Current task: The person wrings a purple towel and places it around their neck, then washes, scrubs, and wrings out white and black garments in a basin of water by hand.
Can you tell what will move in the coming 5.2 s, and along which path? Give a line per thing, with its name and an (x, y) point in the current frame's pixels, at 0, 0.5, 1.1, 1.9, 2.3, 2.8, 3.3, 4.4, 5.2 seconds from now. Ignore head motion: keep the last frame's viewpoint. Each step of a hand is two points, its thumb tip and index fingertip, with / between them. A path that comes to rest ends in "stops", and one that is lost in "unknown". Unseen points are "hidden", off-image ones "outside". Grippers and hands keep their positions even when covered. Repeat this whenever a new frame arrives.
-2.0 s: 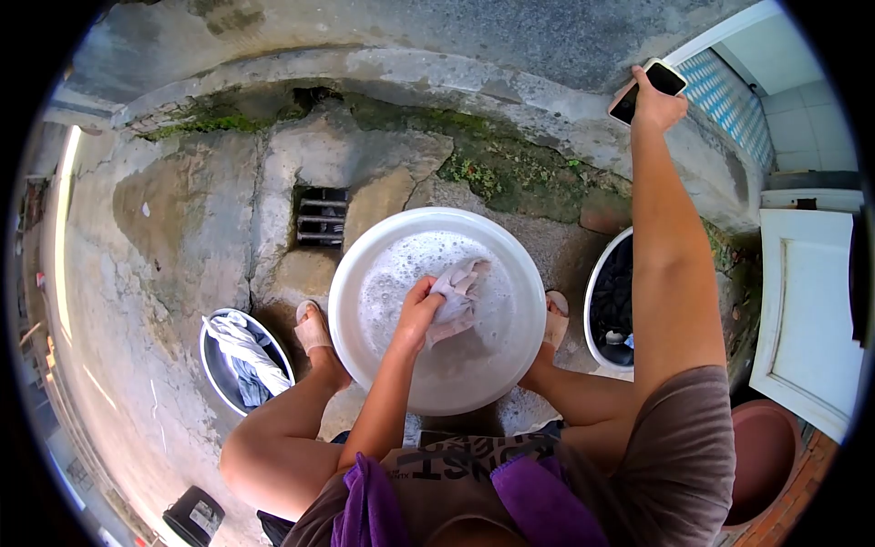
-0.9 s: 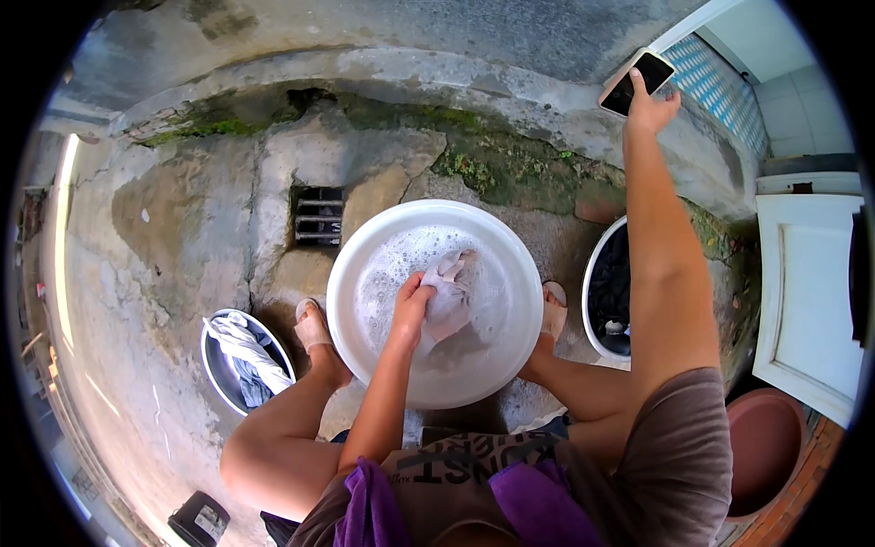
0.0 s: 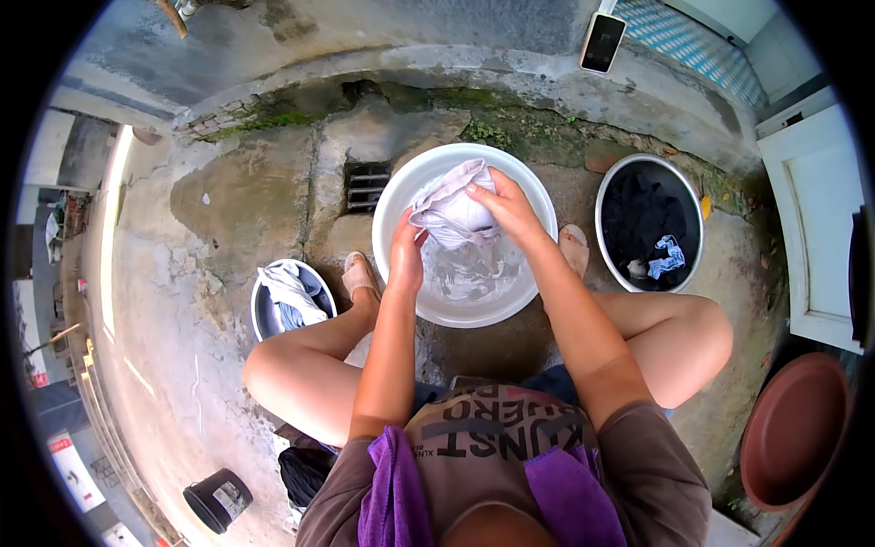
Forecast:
small lilac-white garment: (454, 205) (487, 217) (493, 249) hidden hidden (481, 244) stops
left hand: (416, 213)/(423, 198) (403, 229)/(425, 211) (334, 241)/(403, 196) (371, 246)/(411, 193) (378, 240)/(416, 191) (363, 224)/(402, 193) (390, 215)/(407, 210) (403, 166)/(422, 161) (421, 135)/(434, 131)
right hand: (470, 184)/(463, 169) (498, 181)/(487, 173) (475, 235)/(478, 218) (436, 234)/(441, 231) (447, 218)/(449, 216) (472, 183)/(469, 186) (461, 131)/(456, 138) (458, 118)/(453, 123) (458, 132)/(451, 135)

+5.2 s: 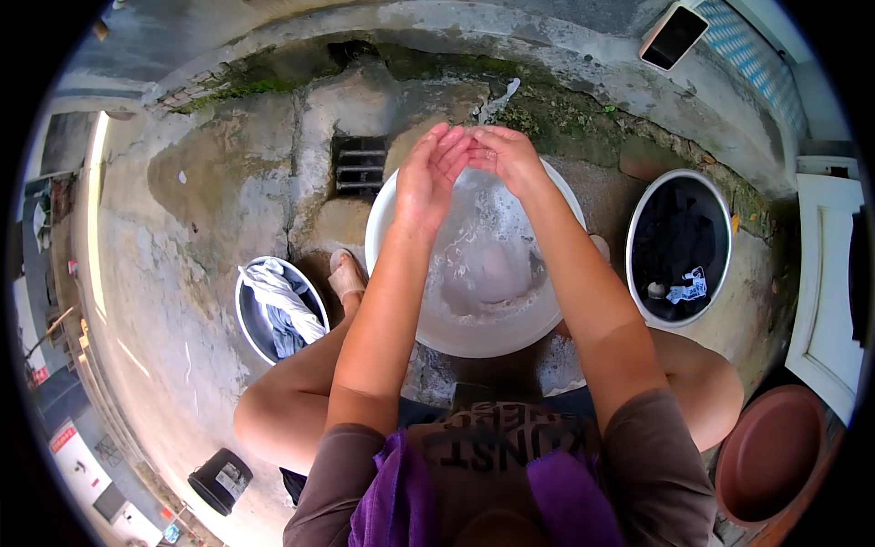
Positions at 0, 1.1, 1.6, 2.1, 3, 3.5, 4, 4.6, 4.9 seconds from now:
small lilac-white garment: (495, 269) (437, 287) (476, 290) (484, 272) (472, 295) (467, 289) (467, 272) (473, 267) (458, 283)
left hand: (432, 136)/(450, 128) (419, 249)/(447, 239) (453, 266)/(455, 258) (467, 288)/(470, 260) (444, 254)/(456, 252) (452, 268)/(454, 254) (445, 263)/(437, 254) (446, 250)/(458, 254) (429, 245)/(454, 246)
right hand: (480, 129)/(471, 131) (430, 314)/(440, 296) (494, 252)/(499, 247) (493, 264)/(513, 236) (468, 281)/(460, 270) (492, 263)/(488, 260) (481, 260)/(490, 234) (480, 249)/(485, 235) (456, 279)/(451, 261)

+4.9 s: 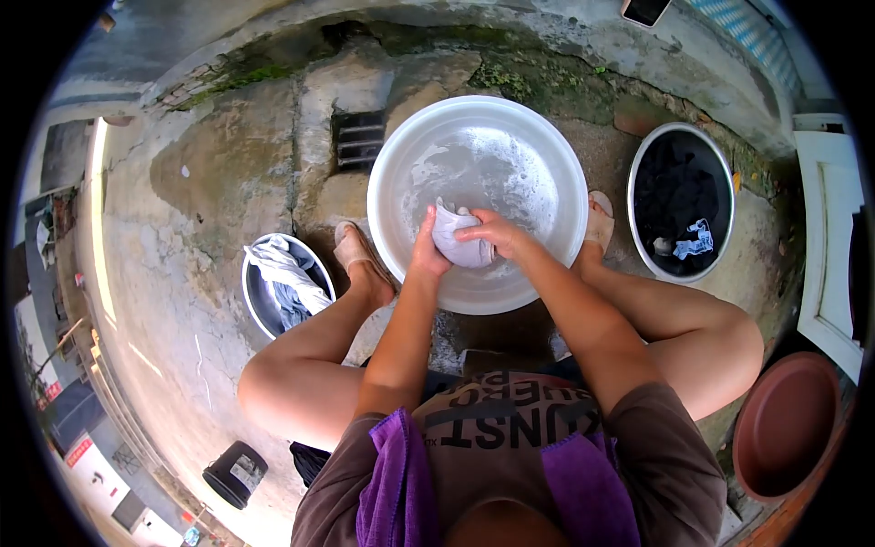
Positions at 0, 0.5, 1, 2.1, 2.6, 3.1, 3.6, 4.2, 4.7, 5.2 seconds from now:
small lilac-white garment: (462, 238) (452, 217) (452, 216) (444, 230) (451, 228) (341, 250) (281, 302) stops
small black garment: hidden hidden hidden hidden hidden hidden hidden (690, 185) (698, 191) (565, 174)
left hand: (431, 203)/(456, 204) (427, 202)/(442, 195) (444, 200)/(446, 191) (401, 203)/(412, 195) (461, 224)/(445, 216) (287, 248)/(274, 249) (301, 248)/(289, 238) (516, 258)/(516, 244) (524, 249)/(523, 239) (526, 206)/(525, 186)
right hand: (459, 231)/(453, 216) (462, 233)/(471, 189) (473, 214)/(470, 205) (473, 243)/(453, 206) (479, 201)/(454, 204) (408, 220)/(395, 221) (464, 218)/(457, 218) (664, 173)/(664, 173) (696, 192)/(704, 189) (614, 156)/(589, 129)

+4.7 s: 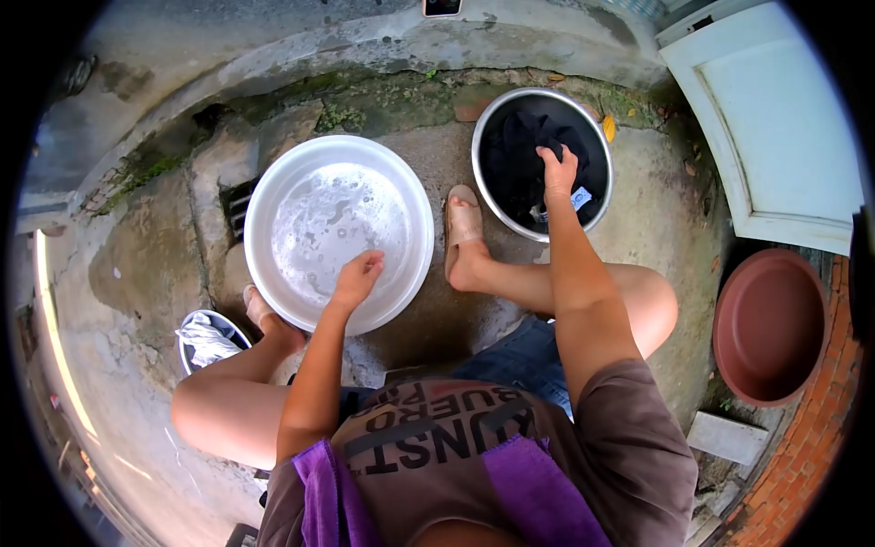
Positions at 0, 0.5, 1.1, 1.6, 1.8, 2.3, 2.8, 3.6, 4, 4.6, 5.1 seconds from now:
small black garment: (547, 145) (357, 182) (324, 234) (320, 258) (301, 275) (334, 236) (340, 250) (328, 234) (327, 244) (300, 211) (326, 217)
left hand: (382, 262)/(381, 254) (337, 223)/(341, 206) (333, 280)/(321, 253) (293, 251)/(318, 241) (286, 246)/(303, 247) (302, 260)/(303, 253) (341, 279)/(339, 266) (255, 273)/(253, 283) (254, 284)/(240, 269) (228, 260)/(228, 258) (312, 257)/(298, 243)
right hand: (542, 145)/(554, 140) (380, 148)/(364, 135) (351, 244)/(333, 232) (320, 269)/(325, 247) (286, 309)/(294, 297) (357, 196)/(357, 187) (384, 251)/(386, 239) (390, 188)/(401, 179) (402, 169)/(405, 172) (369, 132)/(368, 129) (367, 209)/(367, 179)

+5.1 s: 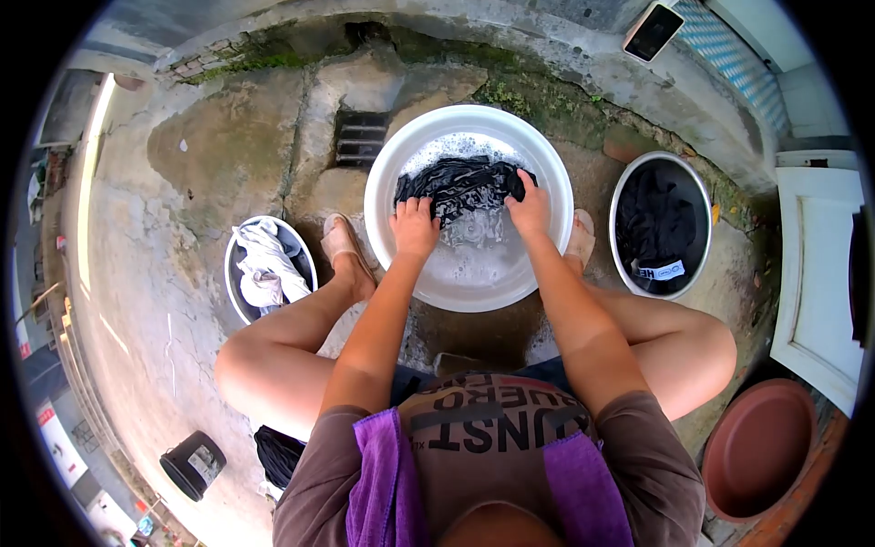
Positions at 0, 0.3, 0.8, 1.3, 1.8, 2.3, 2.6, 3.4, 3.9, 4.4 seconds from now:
small black garment: (465, 185) (466, 186) (464, 223) (473, 213) (466, 185) (462, 213) (463, 227) (465, 227) (446, 198) (456, 219)
left hand: (437, 217)/(429, 197) (441, 224)/(432, 200) (437, 230)/(430, 219) (390, 196)/(395, 187) (391, 171)/(389, 163) (471, 253)/(475, 225) (445, 234)/(443, 218) (440, 203)/(457, 203) (437, 209)/(447, 211) (442, 196)/(452, 201)
right hand: (509, 196)/(520, 169) (502, 204)/(509, 172) (510, 238)/(505, 216) (562, 196)/(561, 180) (544, 167)/(532, 147) (498, 215)/(510, 206) (488, 228)/(489, 200) (468, 191)/(468, 191) (458, 235)/(459, 210) (459, 194)/(465, 198)

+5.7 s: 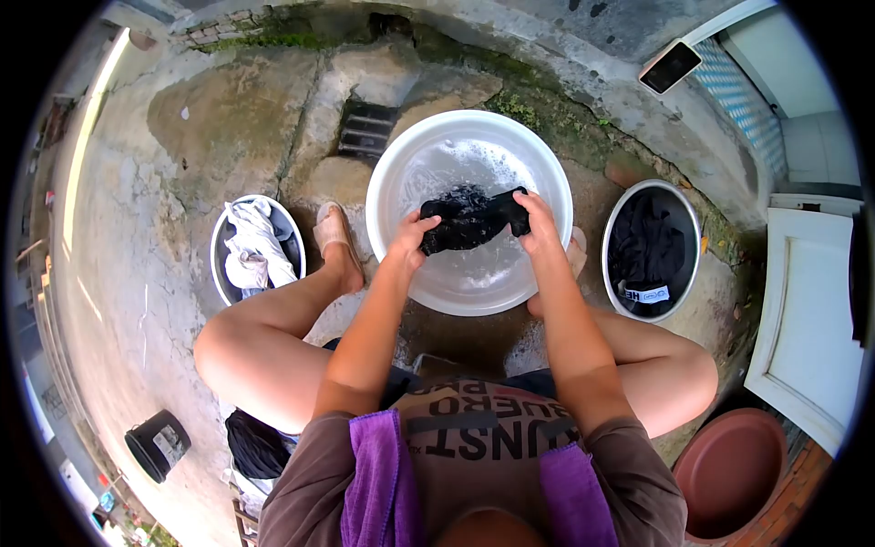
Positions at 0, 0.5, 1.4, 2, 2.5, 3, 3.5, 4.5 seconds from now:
small black garment: (472, 220) (466, 198) (458, 211) (437, 218) (472, 201) (456, 194) (447, 215) (473, 200)
left hand: (440, 216)/(439, 204) (418, 219)/(399, 188) (439, 204)/(454, 209) (432, 207)/(448, 210) (436, 196)/(425, 198) (456, 185)/(461, 189) (444, 183)/(461, 194) (457, 200)/(449, 199)
right hand: (516, 190)/(516, 188) (521, 201)/(541, 178) (461, 230)/(465, 210) (448, 219)/(457, 221) (490, 199)/(511, 184) (462, 220)/(473, 198) (428, 217)/(442, 210) (491, 201)/(502, 177)

